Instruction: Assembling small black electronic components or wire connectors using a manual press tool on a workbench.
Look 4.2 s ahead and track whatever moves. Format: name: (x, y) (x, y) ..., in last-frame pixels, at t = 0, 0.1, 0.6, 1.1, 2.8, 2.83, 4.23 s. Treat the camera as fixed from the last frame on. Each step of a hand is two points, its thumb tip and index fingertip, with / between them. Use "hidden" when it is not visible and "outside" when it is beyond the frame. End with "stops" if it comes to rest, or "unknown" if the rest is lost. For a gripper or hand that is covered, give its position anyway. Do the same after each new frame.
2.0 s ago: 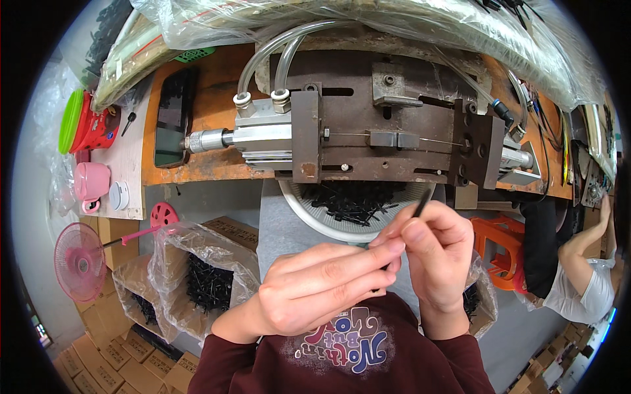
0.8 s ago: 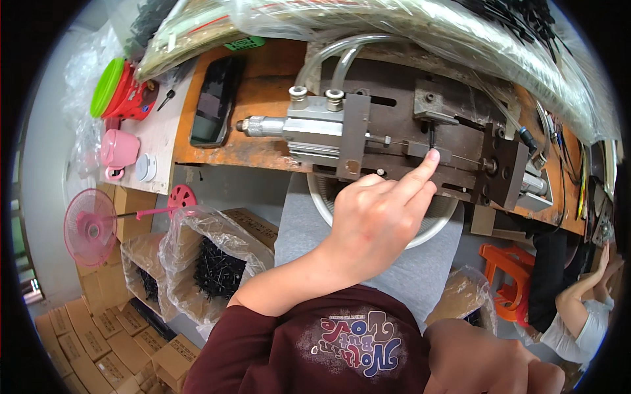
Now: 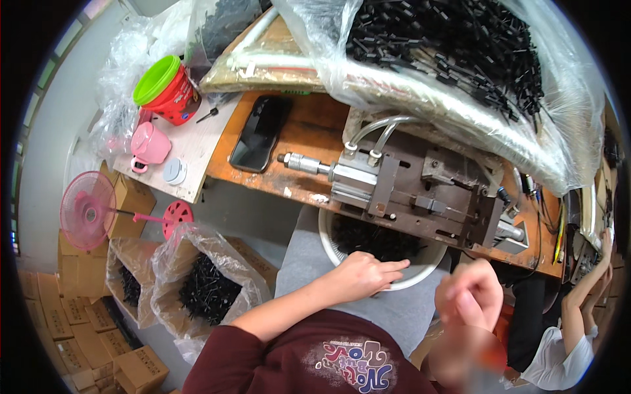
black plastic stem with cylindrical head: hidden hidden hidden hidden (452, 248) (452, 249) (430, 208)
black plastic stem with cylindrical head: hidden hidden hidden hidden (493, 228) (492, 229) (489, 262)
left hand: (388, 293)/(404, 276) (388, 292)/(409, 269) (391, 294)/(413, 272) (394, 295)/(413, 269) (414, 278)/(437, 263) (414, 279)/(436, 265) (428, 278)/(441, 254)
right hand: (458, 295)/(455, 283) (465, 252)/(465, 251) (489, 91)/(477, 57) (487, 76)/(491, 70) (470, 237)/(462, 222) (470, 237)/(462, 221) (483, 263)/(479, 248)

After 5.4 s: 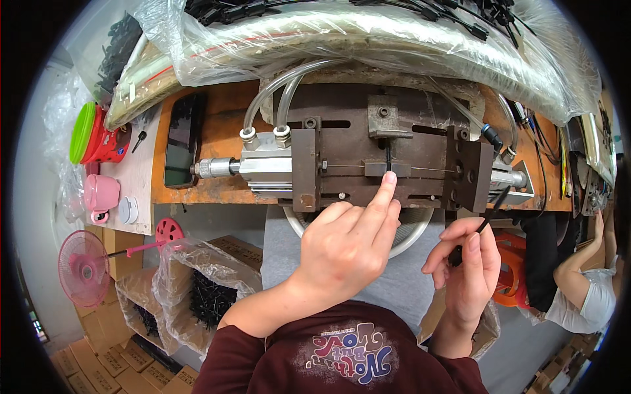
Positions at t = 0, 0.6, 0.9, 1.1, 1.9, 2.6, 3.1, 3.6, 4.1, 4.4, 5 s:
black plastic stem with cylindrical head: (482, 226) (447, 224) (415, 228) (412, 235) (417, 263) (415, 266) (414, 265) (388, 191) (385, 161) (382, 159) hidden
left hand: (387, 223)/(389, 205) (391, 239)/(392, 217) (404, 275)/(412, 263) (393, 285)/(411, 272) (381, 317)/(390, 301) (377, 316)/(387, 301) (380, 314)/(388, 296) (377, 255)/(385, 234) (383, 225)/(386, 207) (381, 221)/(381, 208) (363, 268)/(364, 249)
right hand: (476, 234)/(438, 229) (443, 237)/(414, 227) (417, 239)/(383, 231) (426, 231)/(388, 225) (454, 221)/(429, 227) (442, 238)/(423, 235) (440, 237)/(421, 232) (404, 239)/(396, 231) (392, 265)/(385, 256) (381, 269)/(374, 264) (374, 273)/(375, 261)

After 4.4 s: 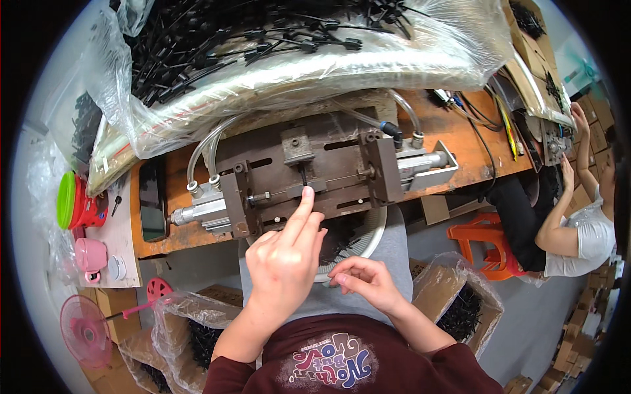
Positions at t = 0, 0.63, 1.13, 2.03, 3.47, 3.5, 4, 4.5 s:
round white plastic basket of black parts: (325, 234) (325, 234) (319, 230) (316, 223) (313, 234) (316, 233) (315, 234) (320, 236)
left hand: (319, 234)/(312, 221) (328, 282)/(324, 265) (315, 291)/(317, 273) (304, 288)/(302, 275) (309, 290)/(308, 279) (310, 290)/(309, 278) (313, 289)/(311, 278) (316, 288)/(314, 276)
right hand: (339, 277)/(332, 274) (346, 286)/(343, 274) (327, 277)/(326, 274) (313, 282)/(313, 280) (320, 291)/(321, 281) (321, 291)/(322, 282) (309, 107)/(308, 97) (297, 21)/(301, 21)

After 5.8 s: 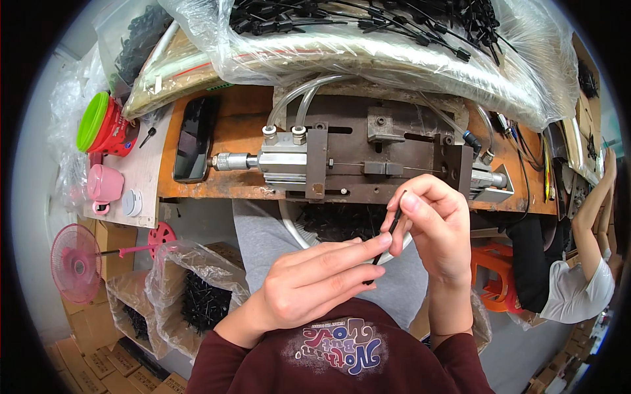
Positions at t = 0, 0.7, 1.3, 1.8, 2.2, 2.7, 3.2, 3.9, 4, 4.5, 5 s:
black plastic stem with cylindrical head: (388, 234) (394, 230) (397, 231) (398, 229) (402, 211) (382, 164) (383, 161) (386, 188) (396, 245) hidden hidden
black plastic stem with cylindrical head: hidden hidden hidden hidden hidden hidden hidden hidden hidden (410, 206) (383, 173)
black plastic stem with cylindrical head: hidden hidden hidden hidden hidden hidden hidden hidden hidden (466, 151) (485, 181)
bunch of black plastic stems: hidden hidden hidden hidden hidden hidden (384, 23) (484, 2) (486, 8) (449, 169) (467, 186)
left hand: (366, 286)/(378, 266) (367, 282)/(379, 261) (371, 279)/(379, 260) (374, 281)/(383, 259) (378, 265)/(387, 244) (375, 220)/(378, 204) (377, 219)/(380, 206) (389, 248)/(390, 226) (402, 261)/(406, 223) (376, 256)/(383, 216) (375, 223)/(381, 205)
right hand: (407, 196)/(392, 203) (420, 190)/(403, 195) (420, 198)/(405, 200) (415, 203)/(404, 200) (398, 215)/(395, 213) (436, 50)/(437, 28) (397, 30)/(389, 9) outside outside (467, 149)/(454, 146) (488, 180)/(479, 168)

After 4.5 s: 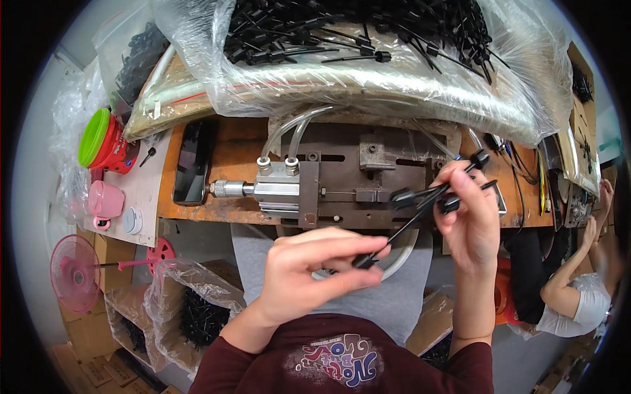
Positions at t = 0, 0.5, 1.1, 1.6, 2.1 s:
black plastic stem with cylindrical head: (399, 232) (376, 198) (376, 191) hidden hidden
black plastic stem with cylindrical head: (456, 176) (475, 205) (471, 234) (395, 238) (377, 192)
bunch of black plastic stems: (439, 195) (457, 210) (457, 204) (429, 202) (454, 230)
left hand: (367, 280)/(374, 242) (368, 246)/(374, 230) (368, 243)/(374, 226) (389, 285)/(394, 261) (367, 244)/(375, 227)
right hand: (457, 175)/(443, 172) (478, 203)/(470, 191) (448, 224)/(463, 211) (420, 225)/(425, 212) (451, 233)/(468, 215)

